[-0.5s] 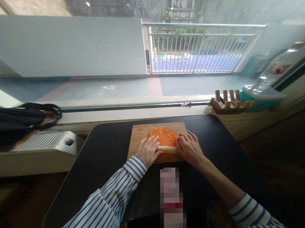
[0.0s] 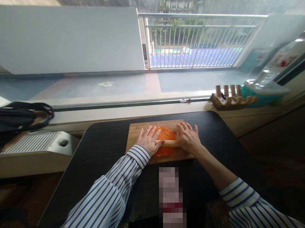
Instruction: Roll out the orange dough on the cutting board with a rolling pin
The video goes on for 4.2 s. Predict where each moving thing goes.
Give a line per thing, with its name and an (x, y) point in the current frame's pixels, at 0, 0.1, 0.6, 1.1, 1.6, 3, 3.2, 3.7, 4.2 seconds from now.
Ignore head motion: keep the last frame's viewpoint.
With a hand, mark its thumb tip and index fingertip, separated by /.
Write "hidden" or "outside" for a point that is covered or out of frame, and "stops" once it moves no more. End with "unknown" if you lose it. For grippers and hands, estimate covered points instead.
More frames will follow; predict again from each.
wooden rolling pin: (168, 143) (168, 143) (167, 149) (168, 144) (168, 138) (167, 136) (167, 136) (167, 139) (166, 135)
left hand: (164, 140)/(159, 130) (164, 139)/(159, 129) (163, 151)/(160, 137) (164, 141)/(160, 130) (164, 132)/(160, 124) (161, 126)/(158, 120) unknown
right hand: (178, 131)/(176, 127) (179, 130)/(177, 126) (179, 141)/(177, 135) (179, 132)/(177, 126) (179, 124)/(178, 120) (176, 119)/(174, 116) (176, 118)/(174, 117) (178, 131)/(176, 127) (172, 122)/(170, 118)

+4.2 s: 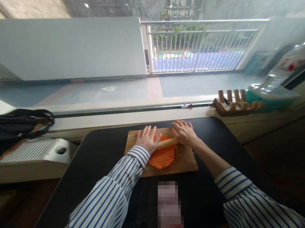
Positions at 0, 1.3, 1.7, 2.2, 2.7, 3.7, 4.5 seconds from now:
wooden rolling pin: (166, 143) (167, 142) (165, 139) (169, 143) (169, 144) (170, 150) (159, 151)
left hand: (160, 134)/(155, 127) (161, 136)/(155, 128) (158, 133)/(153, 126) (164, 140)/(158, 130) (165, 142)/(159, 131) (169, 152)/(163, 138) (147, 157)/(147, 149)
right hand: (174, 129)/(171, 125) (171, 126)/(168, 121) (166, 123)/(165, 119) (173, 129)/(171, 125) (176, 132)/(173, 126) (181, 141)/(178, 137) (170, 152)/(171, 146)

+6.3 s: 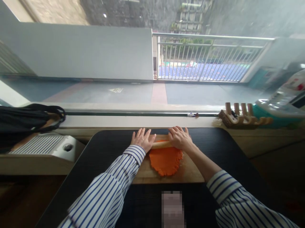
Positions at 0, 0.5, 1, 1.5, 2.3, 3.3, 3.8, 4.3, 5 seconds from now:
wooden rolling pin: (162, 144) (162, 156) (161, 149) (161, 145) (161, 141) (161, 145) (160, 152) (160, 151) (150, 153)
left hand: (155, 135)/(150, 130) (155, 155)/(148, 143) (155, 143)/(148, 135) (154, 133)/(150, 128) (154, 127)/(150, 124) (155, 135)/(151, 130) (152, 157)/(150, 147) (148, 157)/(149, 151) (146, 159)/(142, 149)
right hand: (169, 133)/(168, 131) (172, 152)/(172, 142) (170, 142)/(170, 134) (170, 133)/(169, 128) (171, 128)/(170, 125) (170, 135)/(170, 132) (174, 144)/(173, 138) (175, 149)/(173, 146) (158, 141)/(156, 137)

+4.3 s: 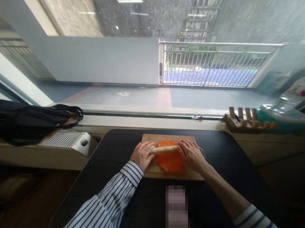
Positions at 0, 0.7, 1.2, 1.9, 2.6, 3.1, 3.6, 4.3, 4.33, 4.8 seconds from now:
wooden rolling pin: (166, 149) (157, 151) (157, 146) (157, 152) (158, 144) (157, 146) (159, 152) (169, 150) (169, 149) (169, 145)
left hand: (154, 154)/(156, 149) (153, 156)/(149, 146) (150, 145)/(147, 138) (154, 161)/(150, 146) (152, 140)/(147, 134) (152, 145)/(149, 137) (148, 158)/(151, 151) (163, 151)/(161, 140) (163, 150)/(161, 139) (163, 139)/(160, 132)
right hand: (180, 147)/(178, 145) (164, 140)/(162, 137) (162, 132)/(161, 132) (165, 142)/(165, 137) (163, 129)/(163, 128) (164, 133)/(164, 133) (169, 147)/(170, 139) (180, 142)/(177, 136) (180, 141)/(177, 136) (178, 134)/(176, 130)

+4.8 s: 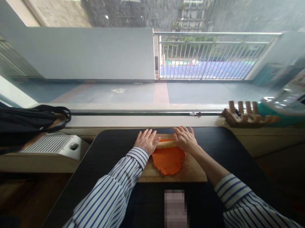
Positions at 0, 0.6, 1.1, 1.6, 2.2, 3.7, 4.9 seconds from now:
wooden rolling pin: (166, 144) (166, 142) (166, 143) (165, 140) (165, 144) (165, 142) (168, 166)
left hand: (159, 138)/(156, 131) (158, 135)/(156, 129) (158, 134)/(155, 129) (158, 130)/(155, 125) (158, 137)/(155, 132) (159, 133)/(156, 127) (155, 169)/(155, 162)
right hand: (175, 133)/(173, 128) (175, 131)/(172, 128) (175, 131)/(173, 127) (175, 128)/(173, 124) (175, 134)/(173, 130) (175, 132)/(173, 129) (179, 170)/(178, 164)

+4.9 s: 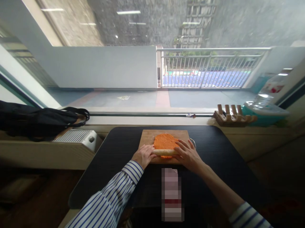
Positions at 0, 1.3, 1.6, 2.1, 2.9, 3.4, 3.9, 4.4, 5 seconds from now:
wooden rolling pin: (165, 152) (169, 127) (163, 129) (164, 128) (177, 127) (176, 135) (166, 144) (162, 144) (161, 141)
orange dough: (166, 146) (166, 146) (166, 146) (167, 146) (171, 142) (173, 147) stops
left hand: (156, 155)/(156, 150) (154, 142)/(152, 144) (157, 142)/(154, 145) (159, 146)/(157, 142) (166, 132)/(162, 131) (161, 131)/(161, 129) (157, 141)/(153, 145) (152, 141)/(150, 144) (153, 133)/(153, 132)
right hand: (174, 155)/(173, 151) (174, 136)/(178, 137) (171, 136)/(172, 136) (170, 136)/(172, 136) (181, 140)/(182, 138) (184, 145)/(185, 145) (171, 149)/(173, 146) (166, 141)/(170, 142) (167, 132)/(166, 131)

